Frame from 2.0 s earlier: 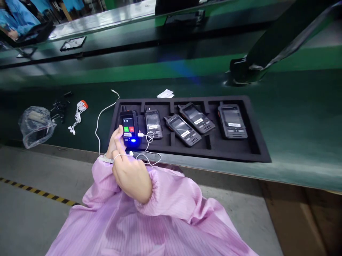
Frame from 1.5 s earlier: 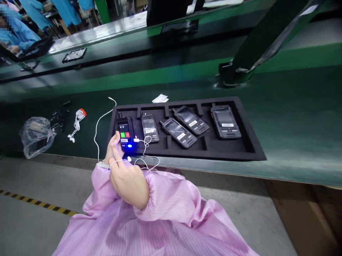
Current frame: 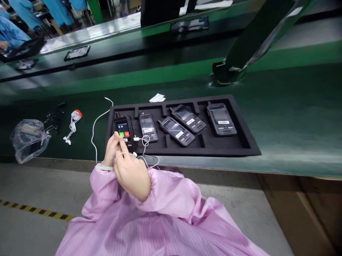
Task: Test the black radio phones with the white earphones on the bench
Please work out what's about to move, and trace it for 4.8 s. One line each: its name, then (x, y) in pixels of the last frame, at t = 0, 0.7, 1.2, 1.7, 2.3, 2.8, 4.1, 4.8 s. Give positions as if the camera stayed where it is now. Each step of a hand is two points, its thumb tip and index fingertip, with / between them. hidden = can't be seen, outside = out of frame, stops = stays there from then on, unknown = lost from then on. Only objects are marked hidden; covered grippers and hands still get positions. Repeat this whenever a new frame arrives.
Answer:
white wired earphones: (143, 155) (142, 154) (143, 144) (142, 144) (141, 142) (141, 144) (140, 143) (143, 142)
left hand: (121, 130)/(124, 135) (117, 130)/(125, 133) (119, 131)/(126, 132) (119, 131)/(126, 133) (120, 131)/(128, 133) stops
right hand: (117, 161)/(118, 158) (120, 171)/(110, 166) (132, 152)/(125, 150) (131, 153)/(127, 155) (132, 150)/(127, 152) (131, 157)/(128, 162) (137, 143)/(132, 148) (135, 151)/(131, 156)

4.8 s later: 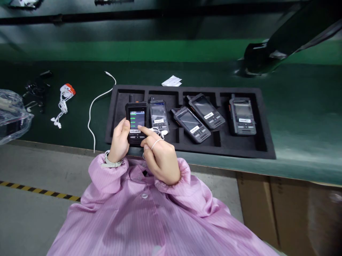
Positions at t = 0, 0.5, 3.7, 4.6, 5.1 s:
white wired earphones: (157, 135) (157, 141) (153, 141) (153, 142) (161, 140)
left hand: (128, 119)/(137, 121) (128, 119)/(137, 120) (129, 121)/(133, 126) (127, 120)/(129, 126) (128, 121)/(133, 123)
right hand: (146, 145)/(140, 151) (149, 141)/(142, 146) (133, 154)/(132, 160) (129, 158)/(129, 158) (148, 154)/(141, 158)

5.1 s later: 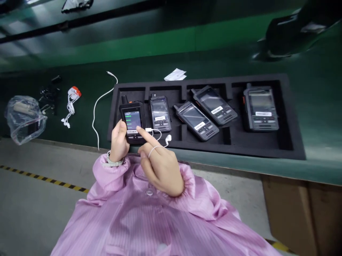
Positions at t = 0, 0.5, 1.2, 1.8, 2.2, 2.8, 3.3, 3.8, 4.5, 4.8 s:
black radio phone: (133, 122) (134, 123) (135, 123) (135, 123) (135, 122) (130, 119) (126, 117) (126, 117) (131, 119) (134, 120)
white wired earphones: (158, 139) (154, 136) (150, 145) (150, 147) (160, 155) (188, 161) hidden hidden (167, 105) (162, 100)
left hand: (124, 120)/(132, 122) (124, 121)/(134, 121) (124, 120)/(134, 121) (124, 120)/(135, 121) (124, 120)/(135, 120) (121, 114)/(131, 118) (117, 110)/(129, 114) (117, 111)/(130, 114) (122, 116)/(131, 117) (123, 119)/(133, 119)
right hand: (144, 152)/(138, 156) (139, 143)/(135, 151) (137, 165)/(132, 173) (150, 149)/(141, 153) (176, 151)/(164, 153) (235, 160)/(217, 173) unknown

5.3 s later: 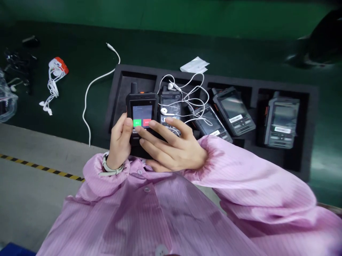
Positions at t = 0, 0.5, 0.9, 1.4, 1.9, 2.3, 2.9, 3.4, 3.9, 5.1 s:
right hand: (142, 163)/(138, 147) (154, 159)/(148, 144) (153, 151)/(149, 131) (161, 161)/(152, 146) (156, 155)/(148, 146) (148, 154)/(142, 141) (151, 152)/(148, 136) (153, 156)/(147, 140) (153, 151)/(147, 132) (154, 155)/(148, 146)

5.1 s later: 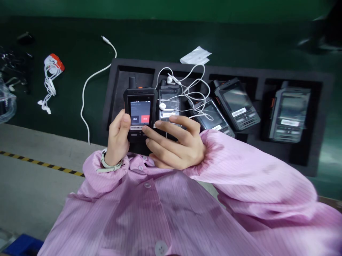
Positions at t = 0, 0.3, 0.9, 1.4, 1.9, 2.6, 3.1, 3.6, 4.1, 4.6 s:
right hand: (150, 153)/(146, 144) (148, 153)/(144, 143) (148, 147)/(142, 130) (148, 145)/(144, 128) (143, 155)/(142, 144) (151, 141)/(151, 124) (150, 141)/(145, 131) (151, 144)/(147, 132) (158, 149)/(152, 143) (154, 151)/(149, 144)

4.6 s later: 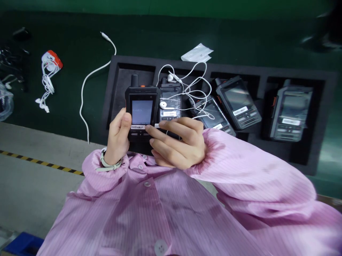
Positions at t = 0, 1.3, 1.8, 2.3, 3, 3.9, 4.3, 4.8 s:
black radio phone: (142, 115) (142, 116) (142, 115) (142, 116) (142, 115) (132, 115) (130, 116) (129, 115)
left hand: (126, 114)/(137, 118) (126, 114)/(137, 117) (125, 115)/(135, 118) (125, 115)/(138, 115) (126, 114)/(139, 115) (119, 110)/(133, 112) (119, 113)/(131, 114) (116, 110)/(130, 112)
right hand: (155, 150)/(149, 143) (156, 149)/(154, 147) (156, 147)/(152, 144) (150, 139)/(152, 122) (151, 140)/(148, 133) (167, 123)/(162, 112) (154, 125)/(150, 124) (158, 125)/(150, 110)

